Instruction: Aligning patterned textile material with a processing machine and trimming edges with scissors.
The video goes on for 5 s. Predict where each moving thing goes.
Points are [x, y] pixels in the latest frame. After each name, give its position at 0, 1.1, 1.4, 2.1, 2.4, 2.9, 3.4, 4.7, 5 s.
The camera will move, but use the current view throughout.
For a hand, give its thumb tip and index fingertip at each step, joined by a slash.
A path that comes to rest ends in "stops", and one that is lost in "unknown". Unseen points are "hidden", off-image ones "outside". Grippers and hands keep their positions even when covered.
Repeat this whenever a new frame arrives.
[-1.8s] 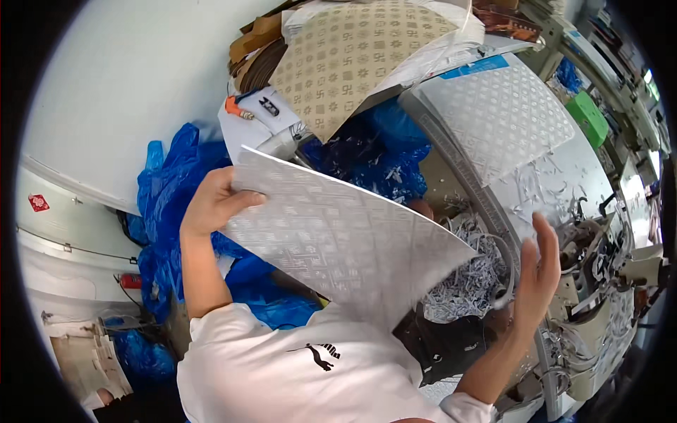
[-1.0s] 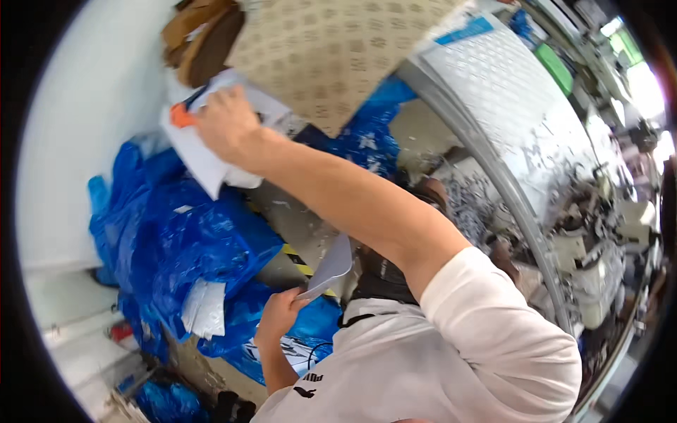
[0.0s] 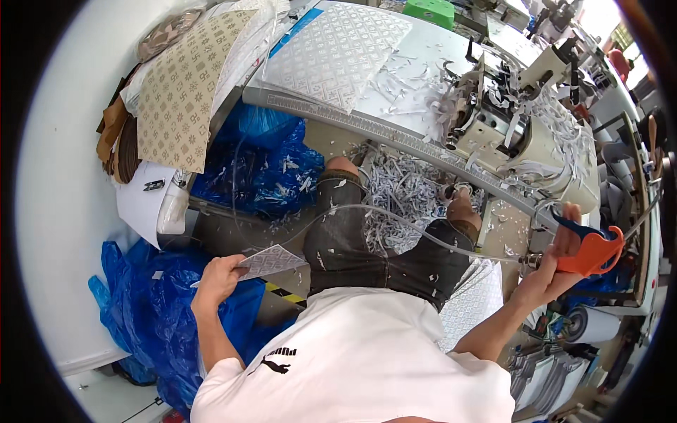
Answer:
orange air blow gun: [588, 252] [480, 189] [540, 200] [575, 247] [573, 275] [487, 292] [476, 302] [493, 229] [479, 203]
silver patterned sheet: [269, 262] [308, 155] [311, 141] [315, 144] [309, 141] [310, 144] [308, 142] [313, 147] [312, 147]
left hand: [243, 270]/[245, 264] [311, 107]/[326, 99] [316, 104]/[330, 97] [315, 106]/[326, 98] [307, 104]/[320, 100] [310, 104]/[326, 95] [308, 107]/[324, 97] [313, 112]/[326, 101] [310, 110]/[320, 100]
right hand: [552, 241]/[580, 222] [449, 207]/[443, 225] [526, 209]/[509, 226] [555, 255]/[538, 264] [558, 272]/[544, 280] [478, 302]/[474, 317] [460, 330]/[462, 342] [482, 242]/[487, 259] [467, 210]/[471, 226]

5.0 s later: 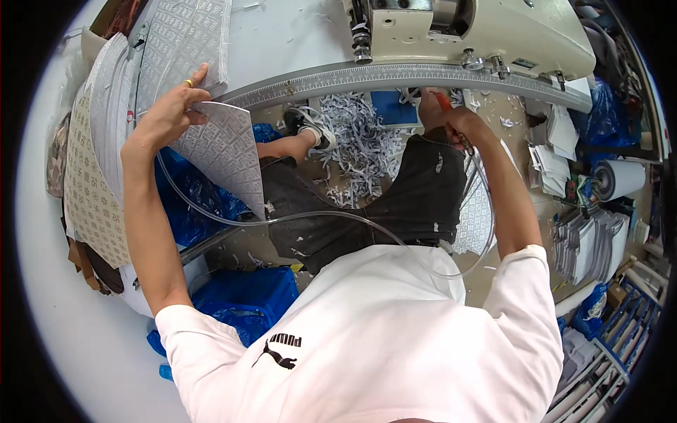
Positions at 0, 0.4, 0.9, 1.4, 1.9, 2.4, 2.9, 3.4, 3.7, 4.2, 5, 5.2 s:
orange air blow gun: [444, 104] [462, 107] [462, 107] [467, 108] [361, 136] [319, 138] [400, 192] [120, 194] [57, 281] [118, 284] stops
silver patterned sheet: [224, 153] [225, 153] [216, 154] [220, 153] [224, 159] [234, 157] [229, 159] [168, 362] [216, 376] [206, 335] [228, 271] [272, 302]
left hand: [197, 122]/[201, 104] [199, 127]/[207, 106] [185, 132]/[193, 117] [189, 130]/[193, 117] [199, 125]/[205, 111] [203, 123]/[211, 109] [198, 133]/[206, 118] [178, 385]/[174, 385] [215, 420]/[212, 414] [211, 379]/[205, 376] [156, 358]/[144, 352] outside/[172, 417]
right hand: [435, 113]/[449, 128] [451, 86]/[452, 97] [450, 90]/[451, 100] [445, 92]/[456, 106] [359, 149]/[375, 154] [317, 147]/[329, 156] [405, 231]/[391, 209] [172, 202]/[130, 159] [72, 267]/[47, 257] [131, 240]/[117, 242] [339, 158]/[328, 152] [380, 149]/[379, 139]

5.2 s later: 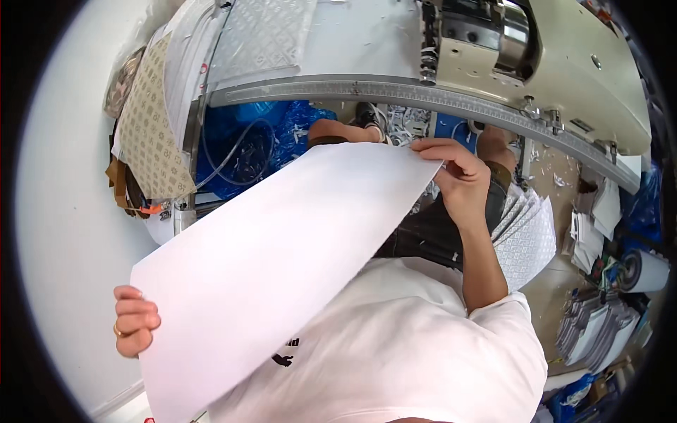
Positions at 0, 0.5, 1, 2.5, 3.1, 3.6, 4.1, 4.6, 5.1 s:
silver patterned sheet: [277, 270] [319, 186] [338, 105] [574, 140] [527, 155] [383, 97] [379, 84] [456, 86] [583, 136]
left hand: [157, 344]/[147, 334] [137, 213]/[135, 200] [182, 91]/[193, 82] [519, 94]/[512, 85] [430, 183]/[453, 158] [290, 121]/[297, 113] [278, 82]/[291, 79] [359, 77]/[370, 81] [531, 120]/[533, 121]
right hand: [422, 169]/[422, 160] [473, 191]/[475, 169] [480, 73]/[481, 49] unknown

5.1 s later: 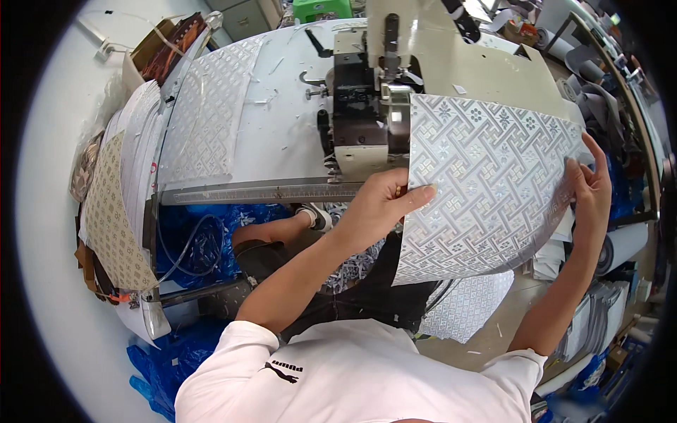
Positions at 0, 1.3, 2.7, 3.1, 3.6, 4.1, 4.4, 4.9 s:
silver patterned sheet: [489, 188] [448, 305] stops
silver patterned sheet: hidden hidden hidden hidden [217, 147] [198, 157] [241, 210] [283, 206]
stack of silver patterned sheets: [209, 111] [209, 111] [183, 112] [214, 150] [229, 143] stops
left hand: [432, 192]/[437, 190] [213, 171]/[213, 158] [196, 144]/[198, 122] [273, 210]/[266, 174] [266, 211]/[265, 186] [238, 222]/[228, 203] [295, 317]/[297, 306] [229, 229]/[222, 200]
right hand: [567, 158]/[574, 138] [483, 312]/[483, 312] [320, 274]/[314, 267] [307, 256]/[302, 252] [308, 262]/[302, 259] [308, 245]/[302, 246] [287, 176]/[282, 178] [378, 234]/[381, 215]

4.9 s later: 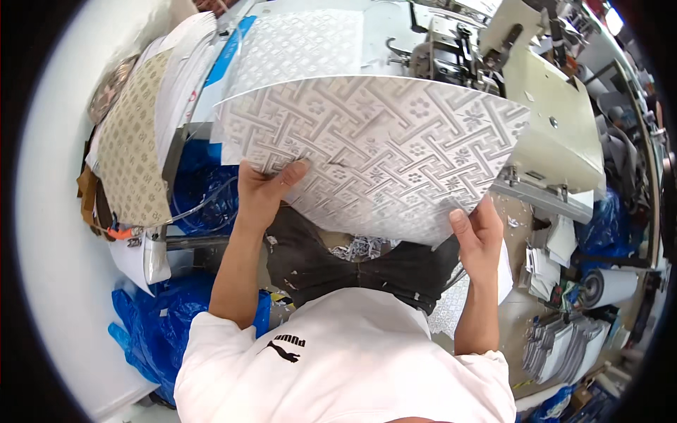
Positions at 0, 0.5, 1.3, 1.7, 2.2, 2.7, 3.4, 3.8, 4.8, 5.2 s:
silver patterned sheet: [370, 153] [358, 170] [473, 174] [540, 203] [475, 232] [321, 177] [357, 173] [447, 182] [466, 211] [398, 192]
left hand: [298, 165]/[292, 134] [292, 122]/[300, 119] [441, 140]/[444, 142] [523, 186]/[521, 180] [310, 253]/[325, 227] [184, 151]/[193, 142] [228, 122]/[235, 115] [355, 123]/[357, 121] [429, 230]/[429, 212] [315, 224]/[312, 200]
right hand: [456, 202]/[459, 186] [458, 136]/[462, 110] [559, 159]/[557, 141] [610, 185]/[627, 164] [580, 209]/[575, 197] [458, 141]/[464, 115] [502, 131]/[501, 114] [577, 166]/[575, 151] [515, 221]/[518, 173] [482, 198]/[486, 174]

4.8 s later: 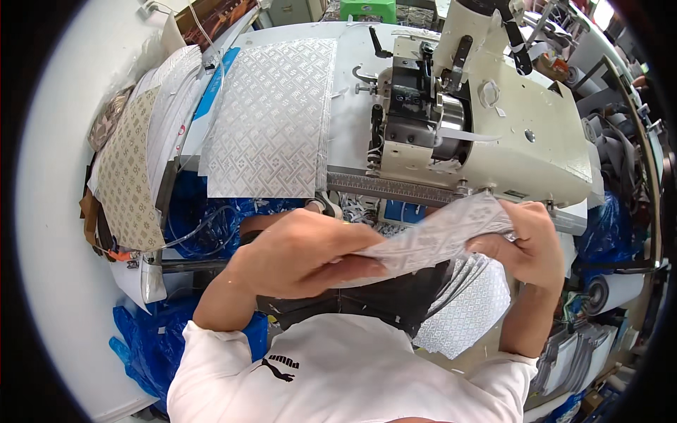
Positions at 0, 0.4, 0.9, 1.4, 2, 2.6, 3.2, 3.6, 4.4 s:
silver patterned sheet: [434, 238] [369, 221] [337, 211] [337, 187] [416, 193] [500, 227] [539, 305] [464, 310] [464, 310]
silver patterned sheet: hidden hidden hidden hidden hidden hidden hidden [267, 116] [298, 173]
left hand: [371, 267]/[375, 247] [285, 255]/[283, 232] [256, 164]/[263, 159] [269, 132]/[274, 133] [365, 146]/[366, 147] [491, 227]/[491, 206] [280, 196]/[283, 161] [268, 187]/[277, 166] [234, 226]/[221, 204]
right hand: [473, 251]/[477, 199] [436, 230]/[441, 203] [408, 173]/[415, 145] [421, 149]/[426, 128] [505, 166]/[507, 146] [585, 208]/[599, 178] [496, 378]/[494, 380] [481, 346]/[478, 345] [354, 223]/[354, 192]

